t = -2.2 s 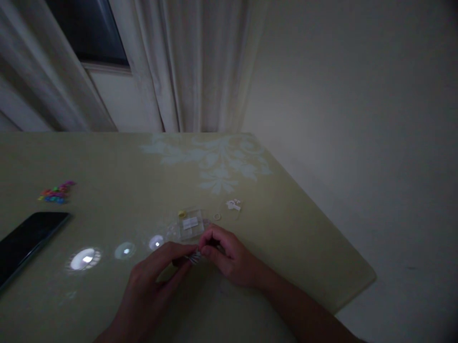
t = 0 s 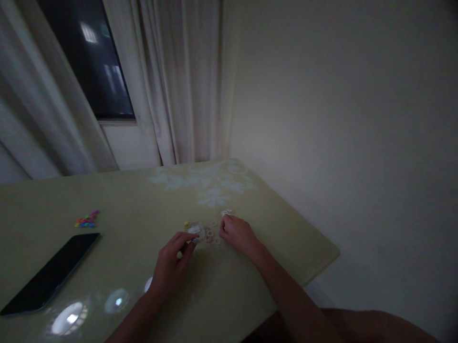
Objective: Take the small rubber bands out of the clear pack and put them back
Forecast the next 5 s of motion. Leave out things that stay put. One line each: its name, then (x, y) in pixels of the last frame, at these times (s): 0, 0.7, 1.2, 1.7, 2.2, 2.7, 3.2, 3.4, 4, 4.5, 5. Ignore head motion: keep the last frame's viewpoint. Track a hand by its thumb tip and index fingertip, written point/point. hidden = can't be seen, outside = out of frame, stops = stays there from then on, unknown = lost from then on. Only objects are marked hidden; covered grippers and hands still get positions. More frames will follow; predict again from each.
bunch of light blue rubber bands: (195, 239) (199, 244) (202, 246) (190, 236) (193, 239) (199, 244) (194, 239) (186, 238) (195, 242) stops
left hand: (194, 242)/(198, 239) (197, 246)/(202, 241) (199, 247)/(204, 240) (191, 238)/(193, 234) (193, 240)/(196, 237) (196, 244)/(203, 241) (192, 242)/(195, 239) (187, 240)/(189, 235) (192, 243)/(194, 240) (195, 245)/(198, 239) (196, 245)/(198, 240)
right hand: (223, 227)/(223, 228) (218, 239)/(219, 239) (201, 244)/(203, 245) (201, 254)/(200, 252) (203, 253)/(203, 250) (205, 241)/(206, 243) (203, 240)/(204, 239) (197, 260)/(195, 253) (208, 234)/(209, 237) (203, 241)/(204, 244) (199, 247)/(202, 243)

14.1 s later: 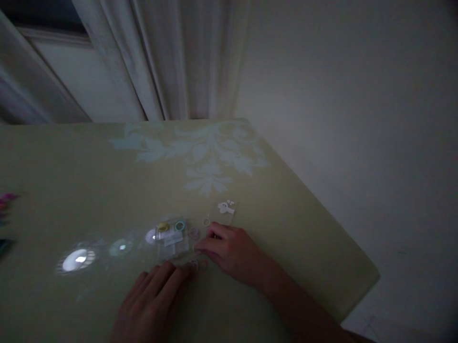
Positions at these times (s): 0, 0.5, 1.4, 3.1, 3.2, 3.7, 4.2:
bunch of pink rubber bands: hidden hidden (173, 267) (155, 264) (155, 263) (160, 265) (173, 264)
left hand: (167, 289)/(189, 273) (170, 287)/(185, 282) (179, 268)/(176, 262) (165, 265)/(160, 266) (167, 267)/(163, 268) (169, 267)/(166, 267) (176, 267)/(179, 269)
right hand: (202, 251)/(197, 250) (201, 250)/(206, 250) (193, 271)/(191, 266) outside outside (188, 282)/(191, 280) (190, 277)/(189, 271)

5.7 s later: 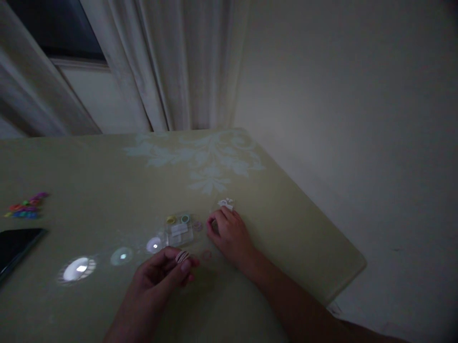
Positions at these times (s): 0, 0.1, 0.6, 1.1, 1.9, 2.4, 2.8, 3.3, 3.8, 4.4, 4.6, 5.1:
bunch of pink rubber bands: (182, 257) (184, 254) (179, 258) (183, 251) (187, 253) (187, 257) (186, 258) (166, 239) stops
left hand: (192, 258)/(185, 268) (189, 256)/(187, 261) (180, 247)/(187, 263) (189, 256)/(189, 260) (194, 260)/(192, 260) (192, 261)/(190, 273) (187, 258)/(189, 270) (175, 246)/(173, 245) (170, 247)/(173, 243) (168, 247)/(174, 244) stops
right hand: (209, 222)/(210, 224) (208, 225)/(208, 226) (198, 252)/(198, 252) (198, 252)/(199, 254) (194, 263)/(194, 262) (198, 264)/(195, 262) (198, 263)/(194, 261) (205, 243)/(201, 243) (200, 243)/(195, 233) (201, 239)/(199, 235) (201, 237)/(201, 236) (202, 238)/(203, 237)

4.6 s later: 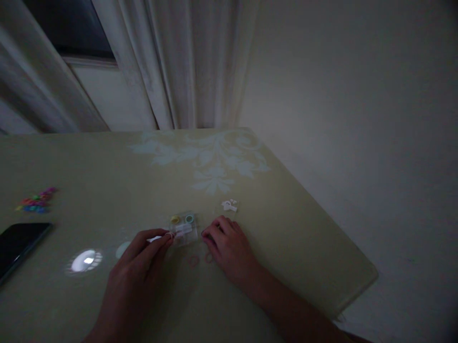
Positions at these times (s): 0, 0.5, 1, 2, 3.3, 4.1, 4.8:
left hand: (167, 245)/(173, 241) (168, 248)/(175, 244) (166, 248)/(172, 243) (166, 250)/(173, 245) (189, 262)/(192, 269) (184, 263)/(189, 253) (192, 261)/(191, 262)
right hand: (204, 239)/(204, 237) (205, 239)/(205, 238) (206, 238)/(207, 238) (206, 241)/(207, 240) (204, 237)/(206, 242) (199, 251)/(200, 253) (211, 262)/(210, 257)

